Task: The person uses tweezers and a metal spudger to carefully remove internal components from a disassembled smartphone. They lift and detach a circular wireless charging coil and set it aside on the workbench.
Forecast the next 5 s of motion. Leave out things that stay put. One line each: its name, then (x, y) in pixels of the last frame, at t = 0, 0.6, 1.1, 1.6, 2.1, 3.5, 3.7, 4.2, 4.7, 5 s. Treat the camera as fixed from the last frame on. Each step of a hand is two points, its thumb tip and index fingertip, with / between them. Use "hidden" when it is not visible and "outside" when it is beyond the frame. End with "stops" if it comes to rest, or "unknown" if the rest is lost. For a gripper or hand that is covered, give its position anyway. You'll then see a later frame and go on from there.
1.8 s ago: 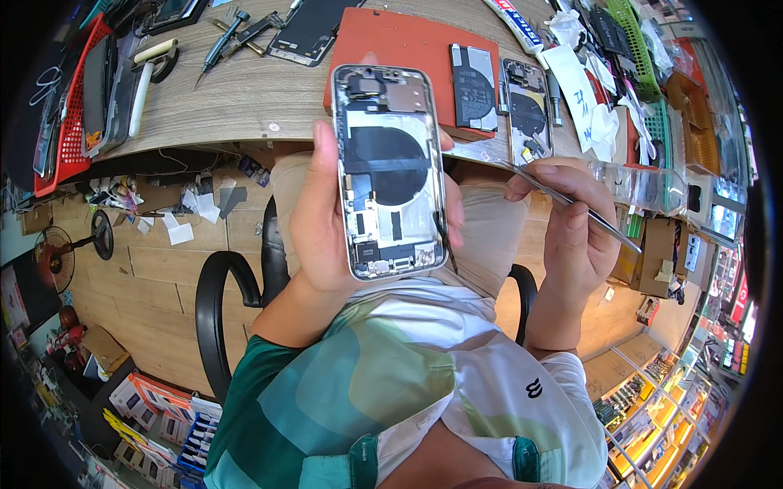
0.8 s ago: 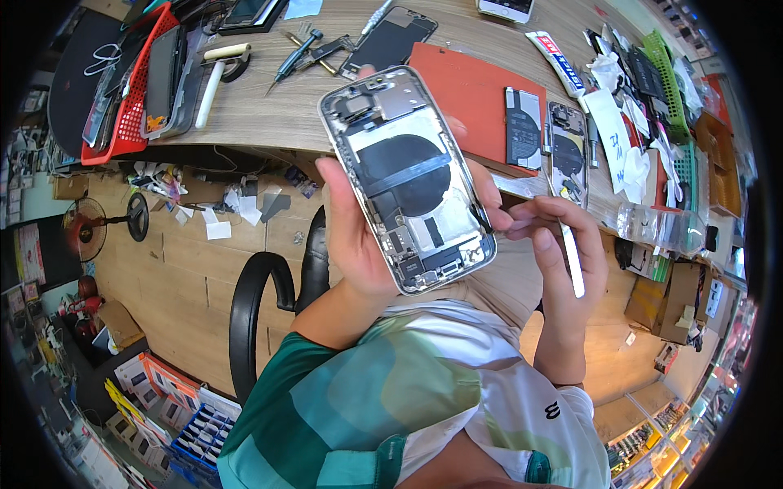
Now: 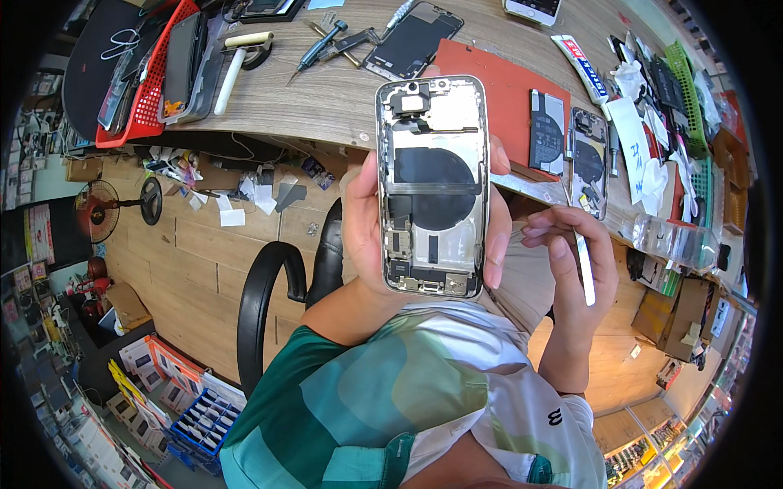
opened smartphone chassis: (433, 187) (439, 186) (452, 190) (462, 203) (462, 206) (439, 225) (443, 220) (457, 210) (460, 217) (457, 217)
metal tweezers: (580, 244) (615, 240) (562, 319) (551, 307) (554, 307) (590, 199) (634, 223) (584, 304) (543, 309) (542, 310)
left hand: (356, 137)/(482, 117) (349, 154)/(485, 121) (430, 243)/(429, 87) (465, 298)/(434, 100) (468, 295)/(430, 103) (399, 304)/(405, 116) (414, 310)/(414, 115) (460, 301)/(431, 124) (470, 312)/(444, 136) (471, 308)/(443, 136)
right hand: (552, 242)/(555, 209) (613, 250)/(603, 194) (528, 331)/(518, 264) (528, 308)/(507, 267) (532, 307)/(511, 268) (535, 214)/(556, 164) (619, 204)/(610, 150) (557, 330)/(551, 260) (524, 322)/(519, 285) (518, 321)/(513, 286)

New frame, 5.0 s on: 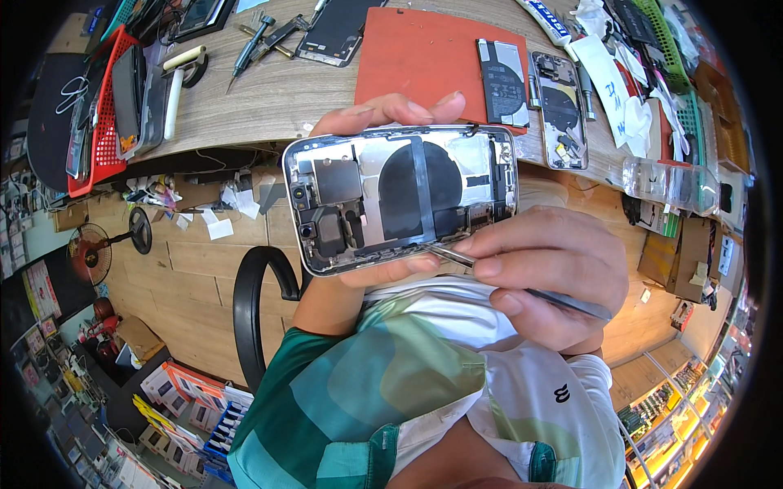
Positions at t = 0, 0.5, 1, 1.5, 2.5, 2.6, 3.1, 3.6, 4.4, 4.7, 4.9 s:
opened smartphone chassis: (403, 196) (404, 192) (410, 192) (413, 190) (414, 185) (414, 184) (413, 171) (414, 180) (423, 192) (427, 193) (430, 194)
metal tweezers: (521, 285) (507, 285) (518, 282) (519, 284) (518, 278) (519, 278) (516, 258) (521, 269) (512, 290) (516, 286) (520, 280)
left hand: (440, 292)/(369, 109) (442, 288)/(375, 108) (446, 293)/(380, 106) (450, 289)/(378, 101) (447, 285)/(377, 103) (447, 285)/(377, 103) (448, 246)/(363, 84) (441, 273)/(372, 102) (440, 273)/(389, 102) (444, 284)/(400, 119) (441, 286)/(398, 117)
right hand: (495, 301)/(483, 263) (482, 292)/(471, 274) (493, 291)/(490, 265) (488, 281)/(484, 265) (486, 282)/(484, 251) (486, 278)/(484, 246) (494, 262)/(484, 231) (496, 281)/(488, 247) (483, 293)/(472, 262) (486, 300)/(474, 261) (486, 303)/(475, 261)

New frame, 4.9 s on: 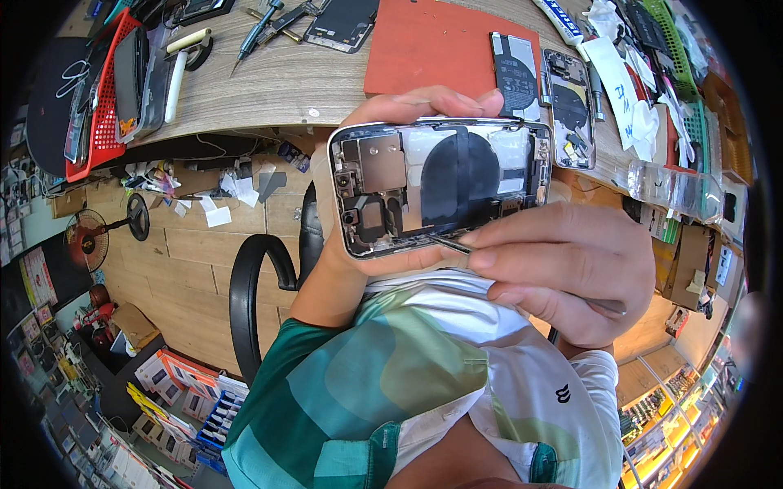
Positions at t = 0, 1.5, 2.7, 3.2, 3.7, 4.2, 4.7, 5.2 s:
opened smartphone chassis: (442, 183) (447, 183) (439, 169) (443, 156) (449, 144) (447, 149) (514, 29) outside
metal tweezers: (530, 276) (521, 284) (497, 298) (505, 278) (524, 244) (544, 227) (663, 52) hidden
left hand: (449, 279)/(412, 103) (472, 262)/(432, 101) (482, 247)/(411, 97) (485, 217)/(409, 70) (501, 212)/(414, 61) (496, 224)/(417, 62) (584, 94)/outside (676, 57)/outside
right hand: (495, 298)/(486, 255) (494, 301)/(474, 253) (475, 283)/(464, 257) (483, 268)/(470, 240) (495, 252)/(487, 217) (526, 241)/(514, 203) (655, 45)/(607, 14) unknown

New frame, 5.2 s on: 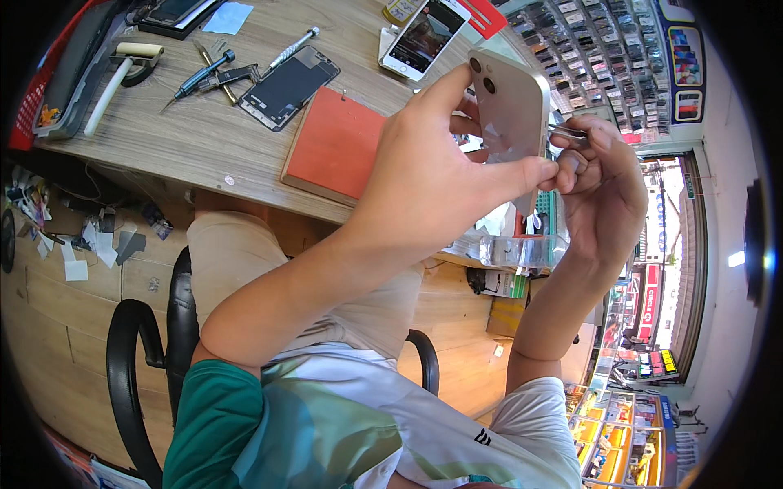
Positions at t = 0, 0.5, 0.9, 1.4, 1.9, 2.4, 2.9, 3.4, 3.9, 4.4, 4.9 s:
opened smartphone chassis: (511, 126) (495, 110) (436, 202) (432, 221) (429, 237) (424, 235) (419, 231) (415, 228) (419, 234) stops
metal tweezers: (581, 137) (592, 173) (499, 316) (459, 333) (471, 327) (473, 327) (475, 314) (435, 337) (463, 310) (472, 301) (466, 311)
left hand: (542, 171)/(519, 99) (523, 182)/(491, 76) (456, 266)/(432, 119) (448, 280)/(425, 149) (435, 296)/(427, 167) (437, 294)/(424, 167) unknown
right hand: (608, 137)/(569, 114) (592, 165)/(563, 141) (471, 302)/(481, 272) (439, 315)/(452, 299) (441, 321)/(454, 297) (439, 328)/(451, 302) (449, 320)/(447, 291) (409, 324)/(423, 309) (431, 314)/(437, 287) (452, 308)/(449, 282) (440, 314)/(443, 289)

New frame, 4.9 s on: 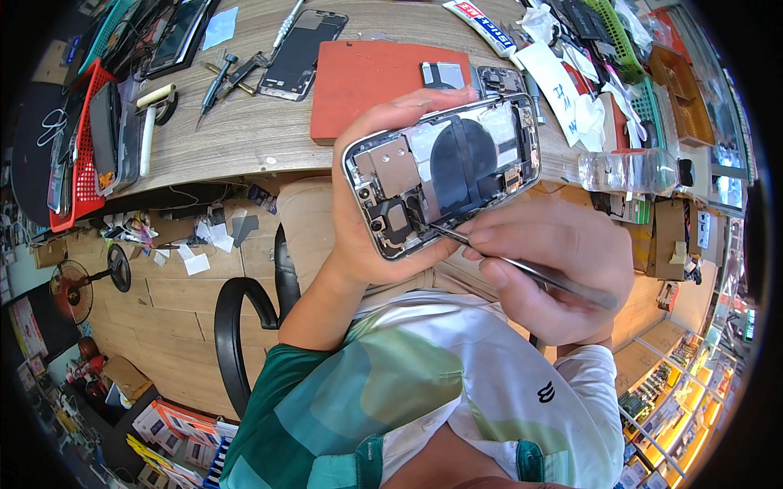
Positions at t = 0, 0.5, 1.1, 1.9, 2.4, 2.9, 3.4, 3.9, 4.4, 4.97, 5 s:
opened smartphone chassis: (444, 172) (443, 170) (446, 172) (450, 173) (450, 171) (451, 170) (449, 168) (431, 161) (344, 137) (337, 140) (337, 138)
metal tweezers: (521, 265) (515, 273) (556, 240) (520, 215) (511, 199) (509, 201) (520, 213) (559, 225) (569, 261) (482, 260) (483, 260)
left hand: (472, 230)/(414, 97) (481, 231)/(408, 97) (484, 230)/(417, 99) (483, 237)/(426, 96) (483, 227)/(430, 101) (486, 226)/(430, 104) (492, 234)/(420, 102) (487, 207)/(393, 99) (425, 136)/(270, 115) (408, 128)/(258, 125) (409, 128)/(258, 126)
right hand: (490, 268)/(484, 238) (476, 267)/(478, 240) (550, 262)/(527, 196) (460, 240)/(460, 211) (457, 233)/(456, 211) (456, 233)/(459, 213) (458, 230)/(469, 209) (499, 216)/(508, 186) (550, 300)/(543, 230) (457, 260)/(471, 217) (455, 257)/(470, 214)

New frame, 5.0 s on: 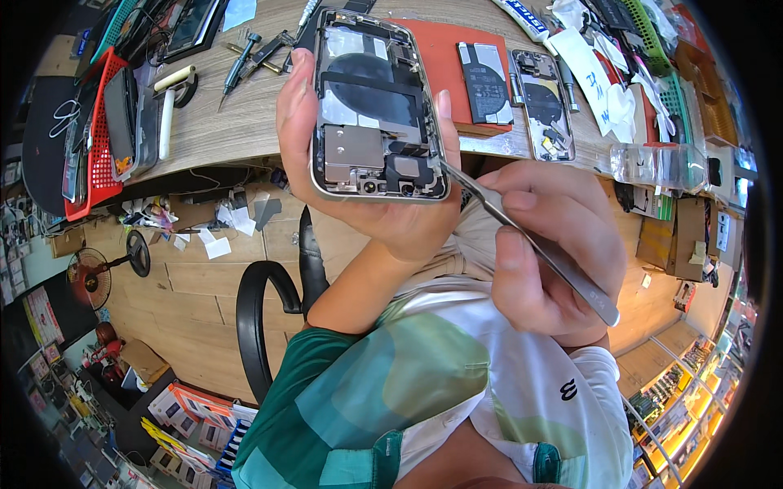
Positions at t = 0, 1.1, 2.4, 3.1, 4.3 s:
opened smartphone chassis: (377, 110) (387, 103) (364, 138) (365, 141) (373, 140)
metal tweezers: (531, 242) (521, 225) (477, 268) (484, 263) (499, 257)
left hand: (450, 103)/(291, 95) (460, 100)/(311, 80) (437, 119)/(301, 163) (429, 117)/(317, 171) (444, 131)/(335, 174)
right hand: (501, 238)/(520, 193) (481, 204)/(491, 169) (460, 253)/(440, 252) (441, 260)/(457, 246) (477, 270)/(475, 247)

